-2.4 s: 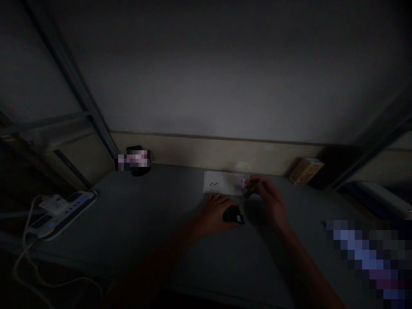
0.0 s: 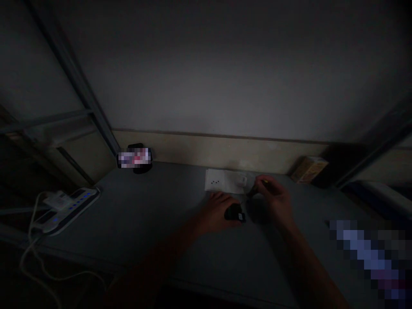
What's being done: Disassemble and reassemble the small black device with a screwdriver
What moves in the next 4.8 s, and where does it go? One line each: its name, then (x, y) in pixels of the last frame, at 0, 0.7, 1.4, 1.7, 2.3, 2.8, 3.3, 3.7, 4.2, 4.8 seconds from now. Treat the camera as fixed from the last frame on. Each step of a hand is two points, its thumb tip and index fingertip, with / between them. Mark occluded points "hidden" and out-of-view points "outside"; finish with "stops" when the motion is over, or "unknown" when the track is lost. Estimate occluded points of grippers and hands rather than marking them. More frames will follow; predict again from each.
right hand: (256, 181)/(256, 180) (258, 181)/(255, 175) (262, 180)/(253, 176) (258, 182)/(253, 176) (258, 181)/(254, 171) (254, 183)/(254, 175) (255, 183)/(255, 178) (253, 182)/(254, 179) (250, 184)/(257, 174) (249, 185)/(254, 175)

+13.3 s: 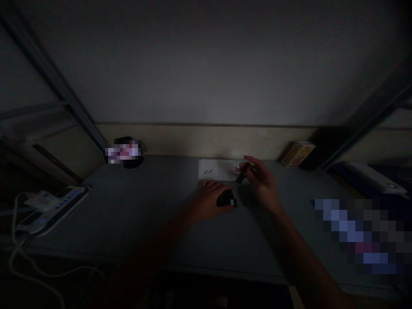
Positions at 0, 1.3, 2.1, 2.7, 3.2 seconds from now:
right hand: (245, 169)/(245, 159) (245, 170)/(244, 162) (243, 171)/(242, 168) (244, 169)/(244, 166) (249, 167)/(245, 165)

